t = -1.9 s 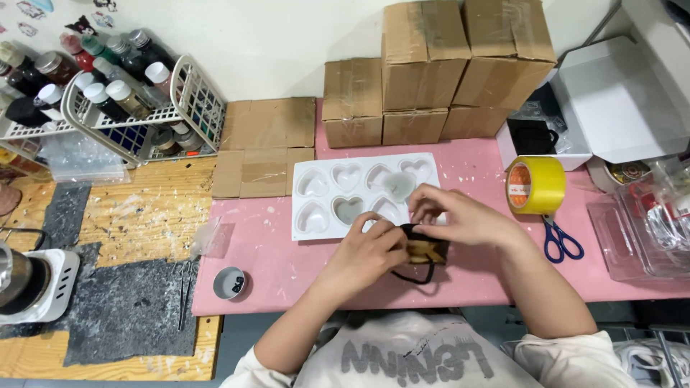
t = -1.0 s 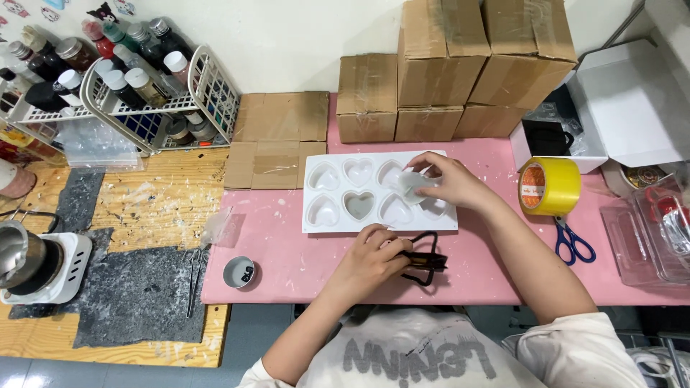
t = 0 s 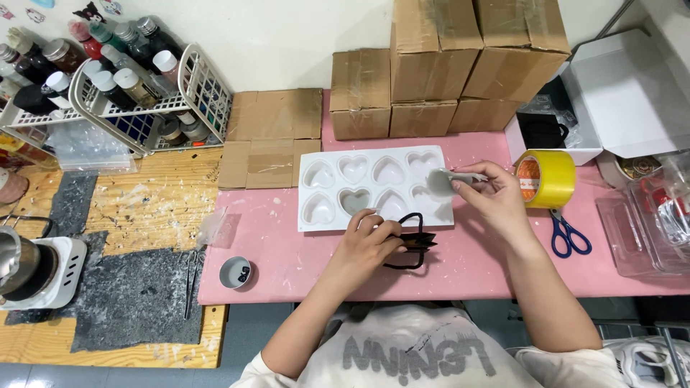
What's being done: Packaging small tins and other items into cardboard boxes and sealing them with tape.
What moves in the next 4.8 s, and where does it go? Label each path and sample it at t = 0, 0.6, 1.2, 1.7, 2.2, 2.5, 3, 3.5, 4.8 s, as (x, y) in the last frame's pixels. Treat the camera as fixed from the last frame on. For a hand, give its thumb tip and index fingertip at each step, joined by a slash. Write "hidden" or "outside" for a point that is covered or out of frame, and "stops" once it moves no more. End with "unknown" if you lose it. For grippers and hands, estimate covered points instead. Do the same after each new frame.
small black paper gift bag: (415, 241) (406, 242) (407, 234) (471, 208) (457, 182) (476, 181) stops
grey wax heart: (443, 181) (404, 229) (402, 234) hidden hidden hidden hidden hidden hidden
left hand: (400, 250)/(393, 243) (402, 263)/(397, 252) (401, 261)/(400, 250) (363, 221)/(362, 204) (316, 196)/(301, 188) (305, 194)/(295, 179) (355, 206)/(332, 192) (342, 204)/(320, 199) (349, 202)/(339, 192)
right hand: (459, 187)/(460, 173) (418, 234)/(418, 222) (421, 246)/(415, 203) (492, 219)/(483, 196) (468, 173)/(477, 139) (372, 187)/(366, 169) (361, 183)/(364, 171) (368, 173)/(369, 164) (364, 198)/(356, 172)

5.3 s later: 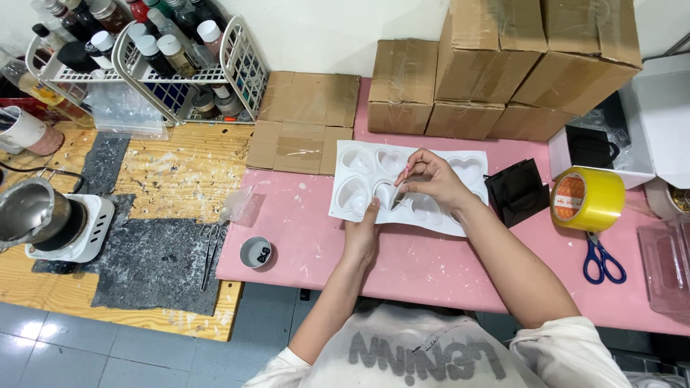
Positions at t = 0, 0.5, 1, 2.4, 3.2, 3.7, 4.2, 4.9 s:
small black paper gift bag: (519, 192) (519, 192) (519, 192) (519, 192) (519, 192) (519, 192) (539, 209) (564, 249)
grey wax heart: (397, 195) (402, 188) (462, 155) (516, 193) (522, 193) (540, 185) (558, 180) (589, 235)
left hand: (375, 200)/(372, 189) (374, 204)/(356, 193) (370, 212)/(319, 197) (361, 168)/(356, 165) (359, 157)/(354, 154) (414, 167)/(406, 146) (509, 201)/(509, 181) (518, 252)/(532, 244)
right hand: (403, 187)/(408, 170) (409, 177)/(423, 164) (476, 143)/(496, 134) (533, 182)/(555, 180) (541, 184)/(562, 183) (562, 179)/(585, 182) (582, 177)/(607, 185) (615, 238)/(642, 240)

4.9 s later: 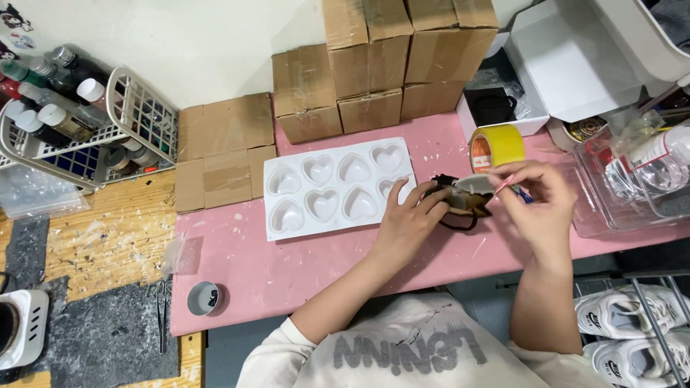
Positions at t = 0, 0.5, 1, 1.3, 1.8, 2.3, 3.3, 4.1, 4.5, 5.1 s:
small black paper gift bag: (459, 204) (456, 209) (460, 202) (461, 192) (449, 181) (414, 129) (361, 137) stops
grey wax heart: (474, 185) (454, 200) hidden hidden hidden hidden hidden hidden hidden hidden
foldable brown cardboard box: (224, 151) (224, 151) (224, 151) (224, 151) (224, 151) (224, 151) (221, 152) (130, 110) (384, 92) (485, 121)
left hand: (431, 217)/(440, 206) (434, 228)/(443, 210) (438, 225)/(435, 216) (440, 209)/(438, 197) (408, 218)/(405, 184) (333, 246)/(324, 223) (201, 172)/(176, 202) (146, 170)/(135, 160) (245, 178)/(256, 162) (281, 172)/(272, 163)
right hand: (498, 181)/(516, 177) (460, 199)/(466, 192) (457, 199)/(462, 184) (463, 229)/(466, 176) (456, 191)/(475, 179) (430, 120)/(433, 100) (381, 157)/(381, 148) (333, 176)/(334, 140) (402, 152)/(411, 118) (529, 174)/(548, 141)

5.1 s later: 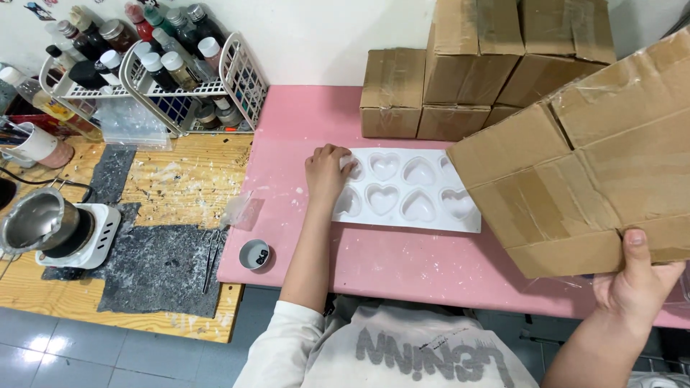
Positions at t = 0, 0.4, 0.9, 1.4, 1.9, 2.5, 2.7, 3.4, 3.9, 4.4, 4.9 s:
white silicone heart mold: (402, 189) (402, 191) (375, 187) (326, 164) (314, 158) (309, 165) stops
foldable brown cardboard box: (588, 167) (585, 175) (595, 179) (597, 178) (574, 161) (497, 177) (484, 189) (433, 188) (424, 199) (418, 203) (423, 207)
left hand: (352, 165)/(346, 155) (349, 177)/(352, 169) (302, 173)/(300, 168) (304, 125)/(298, 106) (347, 214)/(359, 208) (408, 199)/(398, 160) (407, 194)/(390, 158) (383, 223)/(384, 212) (440, 289)/(439, 257) (428, 277)/(431, 265) (447, 248)/(426, 195)
right hand: (633, 234)/(663, 205) (621, 236)/(650, 209) (635, 243)/(667, 223) (625, 248)/(662, 227) (592, 236)/(618, 220) (508, 212)/(519, 194) (483, 224)/(503, 197) (492, 216)/(546, 195) (445, 241)/(479, 178) (437, 260)/(437, 208) (433, 258)/(463, 202)

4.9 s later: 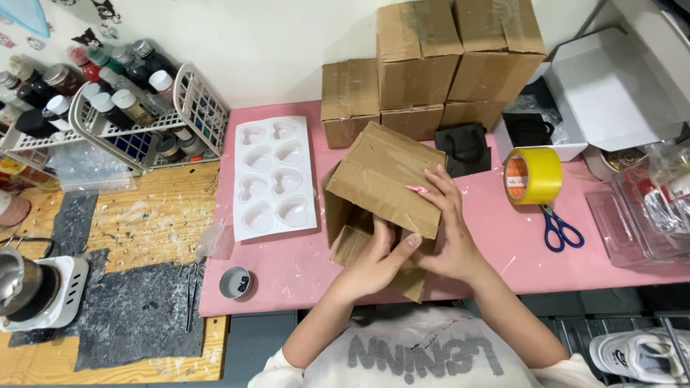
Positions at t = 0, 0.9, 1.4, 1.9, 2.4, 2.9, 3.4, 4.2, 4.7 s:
foldable brown cardboard box: (385, 199) (406, 187) (396, 192) (397, 190) (397, 191) (399, 192) (395, 192) (406, 189) (391, 159)
left hand: (415, 236)/(390, 188) (387, 249)/(379, 205) (366, 194)/(335, 161) (360, 196)/(349, 146) (360, 194)/(361, 162) (363, 199)/(370, 170) (362, 201)/(367, 171) (378, 203)/(384, 167) (402, 191)/(407, 161)
right hand: (405, 248)/(422, 190) (409, 178)/(448, 125) (448, 161)/(422, 144) (427, 191)/(417, 159) (433, 176)/(417, 155) (430, 173)/(428, 143) (441, 192)/(432, 171) (482, 178)/(503, 152) (522, 188)/(559, 171)

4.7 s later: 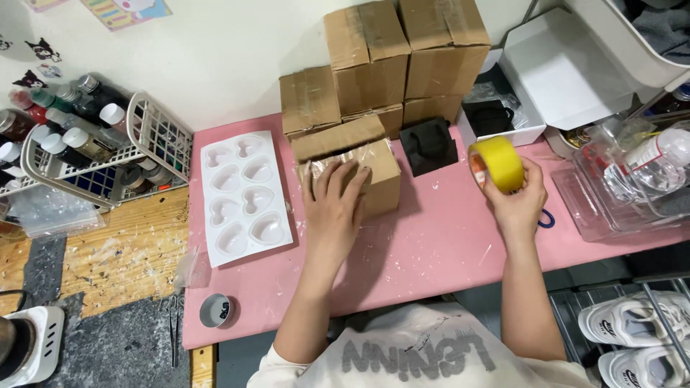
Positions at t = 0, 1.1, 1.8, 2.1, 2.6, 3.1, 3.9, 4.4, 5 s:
yellow packing tape roll: (496, 166) (457, 217) (460, 236) (464, 234) (474, 243) (462, 268) (450, 259) (439, 246) (420, 225)
left hand: (365, 199)/(365, 169) (416, 238)/(419, 205) (401, 258)/(407, 245) (425, 269)/(424, 255) (434, 283)/(443, 273) (411, 297)/(433, 273) (388, 253)/(398, 236) (389, 226)/(396, 224) (372, 207)/(427, 212)
right hand: (485, 178)/(517, 159) (497, 217)/(467, 181) (502, 239)/(470, 193) (504, 226)/(481, 209) (496, 224)/(466, 214) (495, 237)/(473, 227) (466, 279)/(488, 233) (452, 272)/(460, 225) (439, 273)/(458, 197)

